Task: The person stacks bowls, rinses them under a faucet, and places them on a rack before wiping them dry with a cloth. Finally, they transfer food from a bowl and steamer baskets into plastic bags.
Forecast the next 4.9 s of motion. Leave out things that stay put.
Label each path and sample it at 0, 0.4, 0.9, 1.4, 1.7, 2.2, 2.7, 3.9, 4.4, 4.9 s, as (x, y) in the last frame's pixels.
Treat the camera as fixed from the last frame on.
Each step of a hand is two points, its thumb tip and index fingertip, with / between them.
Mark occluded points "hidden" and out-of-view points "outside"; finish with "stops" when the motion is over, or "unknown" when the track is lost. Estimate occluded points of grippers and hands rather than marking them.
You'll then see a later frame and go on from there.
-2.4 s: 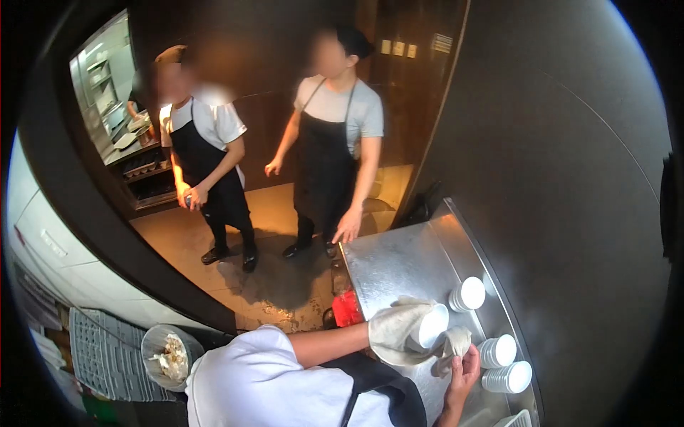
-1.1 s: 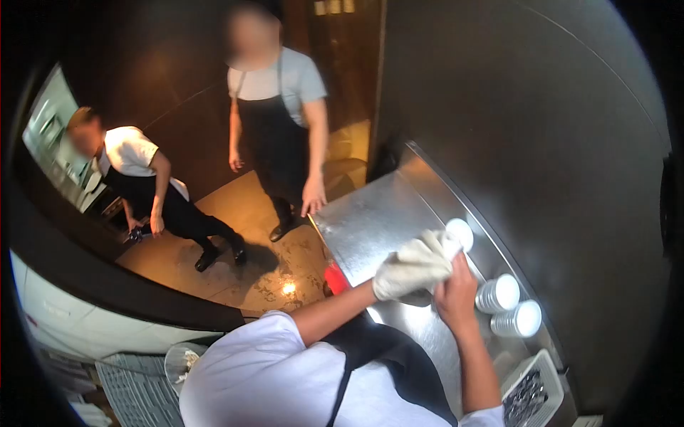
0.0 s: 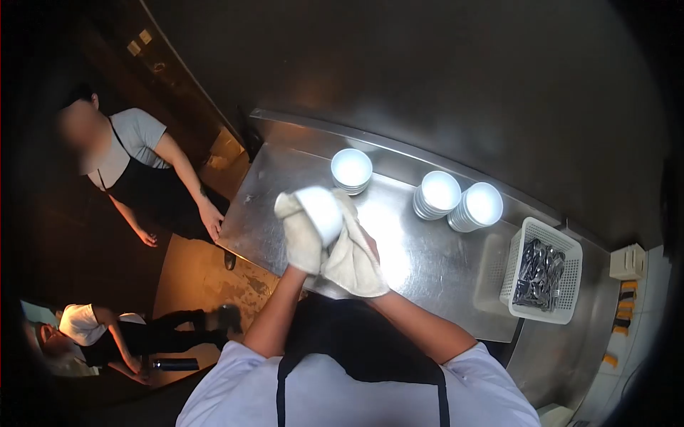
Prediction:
off-white drying cloth: (340, 256) (334, 207) (341, 218) (279, 285) (272, 301) (238, 315) (276, 366) (314, 306) (314, 284) (231, 276)
small white bowl: (318, 216) (345, 160) (349, 169) stops
small white bowl: (440, 191) (440, 191) (440, 191) (440, 191) (441, 191) (442, 191) (442, 193) (354, 256) (319, 232) (175, 253)
left hand: (320, 209)/(314, 200) (325, 168)/(324, 167) (334, 169)/(329, 165) (253, 235)/(264, 249) (250, 263)/(253, 269) (226, 303)/(203, 291) (322, 363)/(306, 317) (326, 285)/(328, 266) (308, 281)/(296, 241) (172, 293)/(164, 265)
right hand: (351, 228)/(331, 224) (364, 263)/(361, 274) (377, 276)/(376, 274) (415, 231)/(422, 216) (431, 218)/(431, 210) (435, 217)/(435, 212) (440, 222)/(441, 217) (364, 304)/(350, 301) (363, 278)/(367, 242) (390, 250)/(394, 229)

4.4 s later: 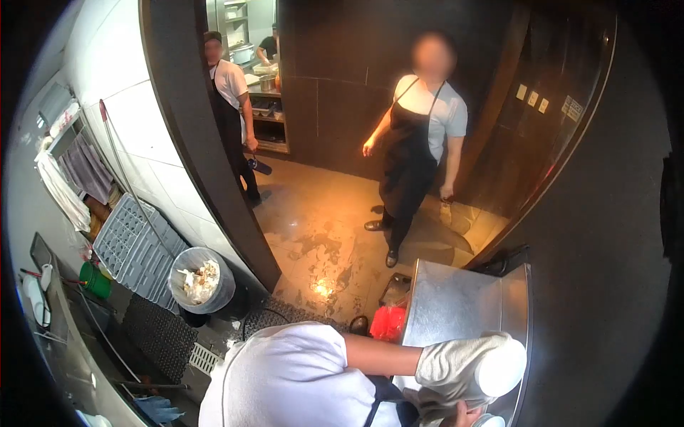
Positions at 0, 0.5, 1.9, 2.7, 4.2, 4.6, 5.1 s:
off-white drying cloth: (449, 371) (446, 303) (464, 370) (497, 396) (484, 374) (484, 360) (477, 357)
small white bowl: (500, 367) (485, 269) (469, 368) (482, 358) (505, 355) stops
small white bowl: (493, 422) (493, 422) (493, 422) (493, 422) (497, 426) (492, 414) (515, 343)
left hand: (479, 375)/(499, 357) (464, 271)/(476, 257) (481, 374)/(485, 363) (515, 352)/(514, 360) (521, 354)/(517, 354) (500, 351)/(495, 355) (510, 333)/(515, 341)
right hand: (455, 403)/(474, 395) (465, 411)/(477, 408) (488, 372)/(483, 363) (513, 402)/(514, 387) outside (491, 424)/(497, 422) (472, 382)/(490, 379)

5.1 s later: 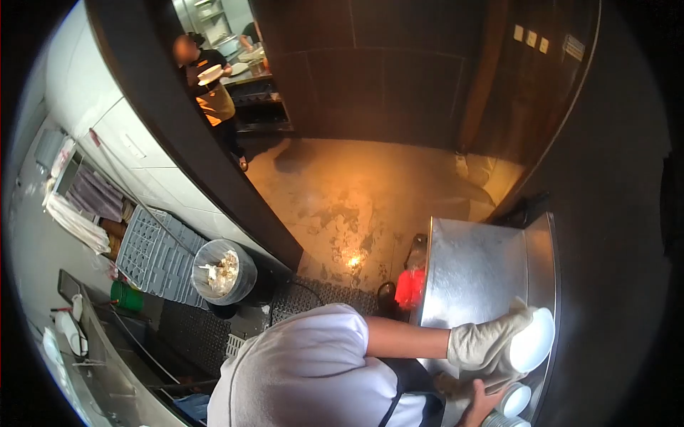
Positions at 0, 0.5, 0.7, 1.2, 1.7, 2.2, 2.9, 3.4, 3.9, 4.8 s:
off-white drying cloth: (479, 350) (467, 304) (477, 325) (489, 363) (446, 393) outside (449, 400) (445, 399) (435, 415) outside
small white bowl: (530, 339) (500, 277) (498, 292) (491, 327) (489, 365) (503, 372) (524, 380) (516, 420) stops
small white bowl: (516, 400) (516, 400) (516, 400) (516, 400) (516, 400) (516, 400) (516, 400) (500, 413) (496, 411) outside
stack of small white bowls: (510, 401) (510, 401) (510, 401) (510, 401) (510, 401) (510, 401) (510, 401) (510, 401) (491, 406) outside
left hand: (519, 326)/(531, 336) (491, 288)/(500, 288) (489, 332)/(497, 325) (480, 347)/(492, 334) (465, 374)/(479, 360) outside (500, 390)/(504, 382) (510, 381)/(514, 375) (497, 405)/(498, 402) outside
right hand: (476, 381)/(507, 371) (521, 387)/(541, 374) (505, 338)/(516, 315) (528, 370)/(530, 347) (496, 420)/(502, 393) outside outside outside outside outside

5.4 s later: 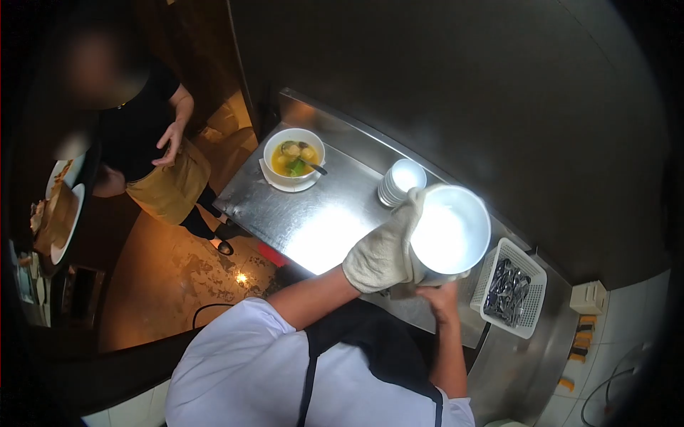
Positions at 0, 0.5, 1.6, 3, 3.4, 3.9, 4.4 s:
off-white drying cloth: (385, 256) (457, 273) (433, 275) (461, 250) (399, 235) (394, 229) (408, 251)
small white bowl: (449, 230) (385, 202) (458, 223) (434, 269) (377, 176) (400, 166) (403, 168)
left hand: (409, 201)/(434, 197) (399, 203)/(427, 190) (443, 265)/(450, 249) (456, 261)/(452, 244) (393, 199)/(391, 189) (392, 174)/(388, 174) (413, 215)/(413, 226)
right hand: (411, 288)/(428, 254) (527, 294)/(520, 267) (475, 240)/(458, 227) (489, 239)/(471, 231) (436, 278)/(429, 279) (446, 263)/(447, 252) (437, 258)/(436, 250)

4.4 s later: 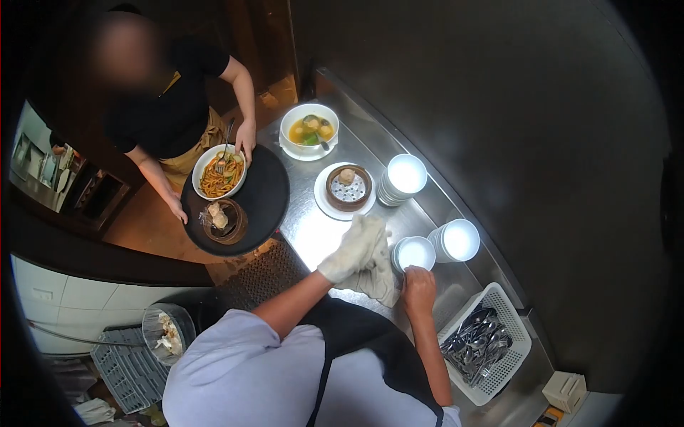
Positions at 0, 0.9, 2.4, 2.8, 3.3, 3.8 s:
off-white drying cloth: (363, 258) (371, 286) (407, 338) (417, 326) (373, 292) (387, 263)
small white bowl: (416, 255) (429, 285) (418, 294) (408, 346) (401, 230) (410, 175)
left hand: (381, 223)/(381, 236) (391, 281)/(398, 268) (398, 298)/(410, 295) (417, 325)/(428, 310) (380, 252)/(379, 243) (391, 178)/(389, 176)
right hand: (407, 280)/(408, 271) (424, 320)/(425, 308) (464, 353)/(471, 328) (446, 341)/(447, 314) (403, 342)/(398, 334) (399, 333)/(401, 330)

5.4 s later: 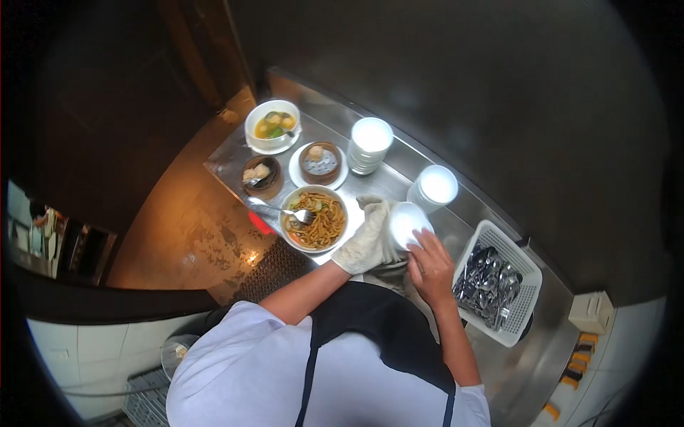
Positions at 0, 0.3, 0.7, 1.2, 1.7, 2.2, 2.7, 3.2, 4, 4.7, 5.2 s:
off-white drying cloth: (370, 243) (372, 246) (368, 218) (408, 249) (405, 235) (444, 240) (404, 243) (385, 203) (355, 201) (375, 236) (377, 248)
small white bowl: (408, 226) (400, 199) (397, 183) (439, 222) (439, 217) (424, 199) (410, 205) (371, 126) stops
small white bowl: hidden (424, 231) (424, 231) (424, 231) (424, 231) (424, 231) (424, 231) (424, 231) (424, 231) (438, 231) (430, 220)
left hand: (395, 217)/(404, 214) (375, 176)/(398, 171) (373, 199)/(376, 176) (422, 247)/(424, 218) (424, 240)/(427, 225) (427, 215)/(426, 202) (405, 200)/(403, 194) (355, 130)/(352, 132) (302, 135)/(322, 132) (386, 211)/(404, 212) (403, 212)/(401, 191)
right hand: (413, 256)/(420, 239) (401, 281)/(408, 259) (452, 277)/(457, 254) (446, 227)/(432, 211) (427, 235)/(428, 221) (452, 261)/(459, 236) (442, 233)/(426, 225) (426, 262)/(413, 261) (443, 268)/(436, 267) (429, 255)/(431, 251) (408, 277)/(414, 253)

